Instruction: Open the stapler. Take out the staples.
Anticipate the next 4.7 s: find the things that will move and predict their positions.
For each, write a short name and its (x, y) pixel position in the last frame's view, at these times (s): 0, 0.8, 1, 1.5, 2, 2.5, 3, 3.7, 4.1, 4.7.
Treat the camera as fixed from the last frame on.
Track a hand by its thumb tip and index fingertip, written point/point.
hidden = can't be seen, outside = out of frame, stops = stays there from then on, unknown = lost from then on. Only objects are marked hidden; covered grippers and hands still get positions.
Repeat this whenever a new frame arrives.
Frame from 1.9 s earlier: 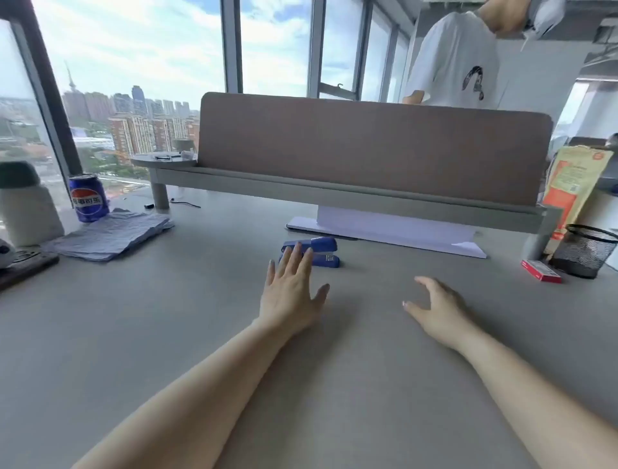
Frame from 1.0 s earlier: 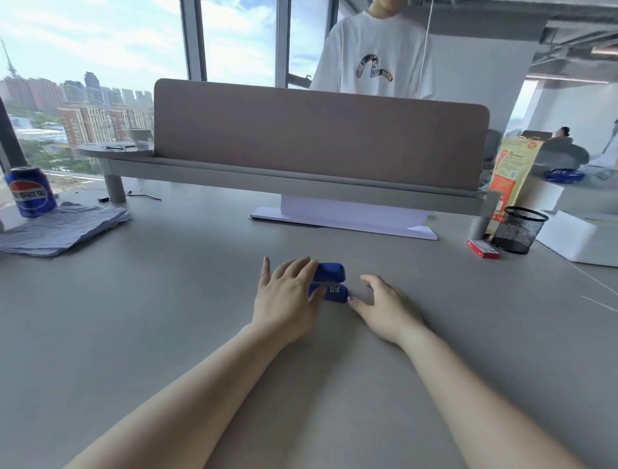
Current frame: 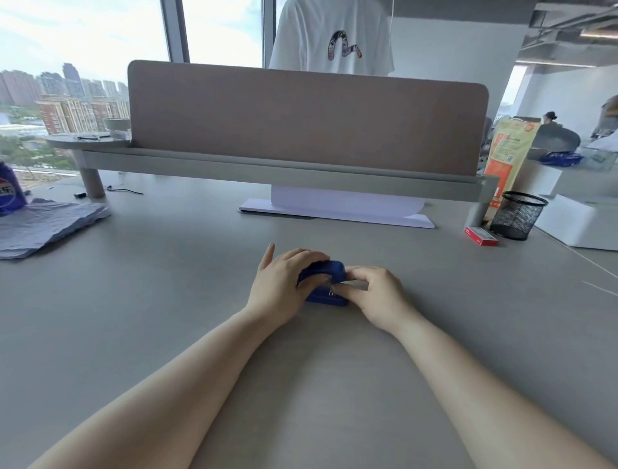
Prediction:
blue stapler: (318, 283) (299, 283) (299, 284) (302, 279) (301, 277) (296, 277) stops
red and white staple box: (481, 236) (481, 236) (481, 236) (481, 236) (481, 236) (481, 236) (481, 236) (482, 237) (505, 281) (503, 307)
left hand: (323, 268)/(327, 254) (277, 235)/(274, 204) (268, 237)/(271, 207) (251, 272)/(233, 257) (254, 274)/(231, 252) (412, 294)/(402, 253) (479, 281)/(459, 257) (479, 282)/(458, 258) (485, 289)/(471, 272) (501, 321)/(481, 279)
right hand: (330, 285)/(328, 275) (341, 276)/(339, 271) (342, 277)/(340, 271) (355, 275)/(351, 275) (353, 281)/(356, 269) (482, 310)/(481, 294) (528, 301)/(532, 284) (478, 249)/(487, 237) (509, 304)/(510, 281) (525, 331)/(518, 314)

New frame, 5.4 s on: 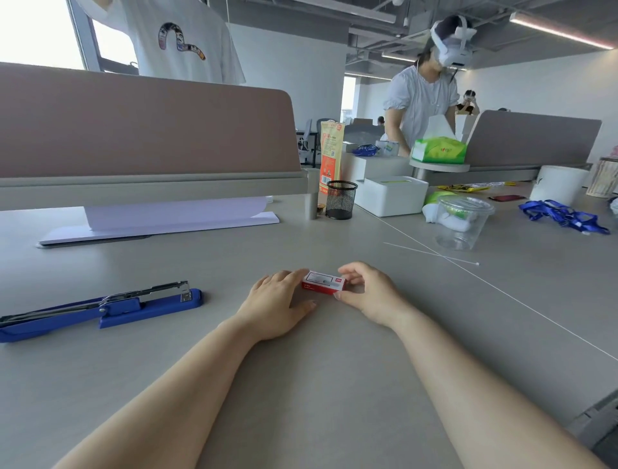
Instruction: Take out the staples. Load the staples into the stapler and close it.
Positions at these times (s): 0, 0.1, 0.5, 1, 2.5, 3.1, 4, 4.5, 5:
blue stapler: (112, 310) (112, 310) (112, 310) (112, 310) (112, 310) (112, 310) (112, 310) (112, 310) (127, 310)
red and white staple box: (323, 282) (322, 283) (316, 292) (315, 290) (313, 286) (312, 287) (309, 288) stops
silver strip of staples: hidden hidden hidden hidden (347, 285) (357, 277) (337, 269) (200, 267) (185, 269)
left hand: (316, 298)/(309, 266) (316, 297)/(309, 268) (313, 294)/(309, 273) (308, 292)/(302, 275) (307, 293)/(302, 270) (307, 291)/(298, 273) (306, 289)/(292, 261) (128, 303)/(114, 274) (130, 301)/(129, 284)
right hand: (334, 295)/(337, 273) (334, 296)/(337, 273) (334, 301)/(333, 274) (355, 299)/(349, 276) (347, 280)/(350, 276) (363, 268)/(357, 268) (343, 259)/(336, 259) (207, 255)/(201, 250) (195, 258)/(188, 251)

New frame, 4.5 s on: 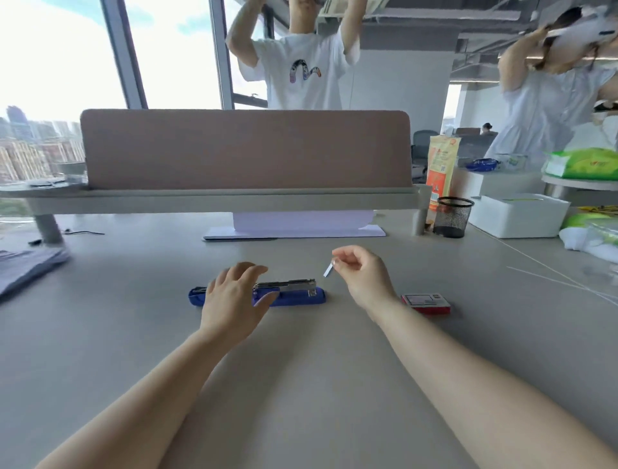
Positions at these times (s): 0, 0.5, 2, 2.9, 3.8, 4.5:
silver strip of staples: (329, 269) (319, 269) (299, 288) hidden hidden hidden
left hand: (275, 290)/(265, 266) (275, 289)/(272, 275) (273, 295)/(270, 286) (274, 291)/(273, 283) (229, 298)/(211, 290) (259, 275)/(227, 229)
right hand: (335, 259)/(331, 254) (327, 261)/(324, 253) (302, 290)/(293, 279) (302, 288)/(295, 278) (313, 289)/(307, 283) (311, 287)/(311, 275)

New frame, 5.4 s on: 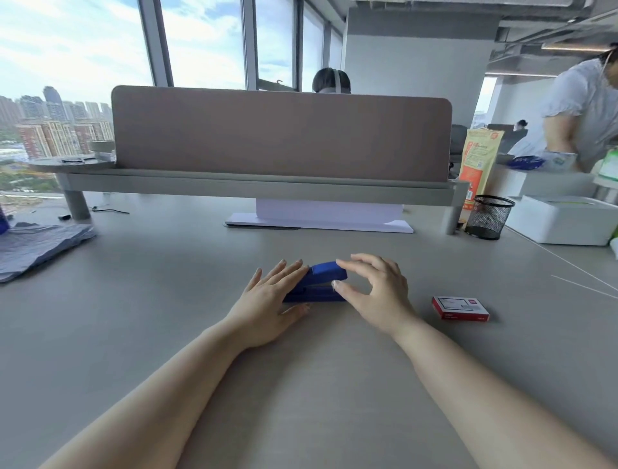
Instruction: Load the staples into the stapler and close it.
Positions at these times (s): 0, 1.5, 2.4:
blue stapler: (314, 284) (320, 282) (350, 234)
red and white staple box: (460, 308) (480, 310) (386, 245)
left hand: (310, 301)/(308, 260) (333, 300)/(315, 257) (352, 240)/(346, 219)
right hand: (335, 281)/(336, 259) (389, 299)/(407, 257) (364, 250)/(385, 235)

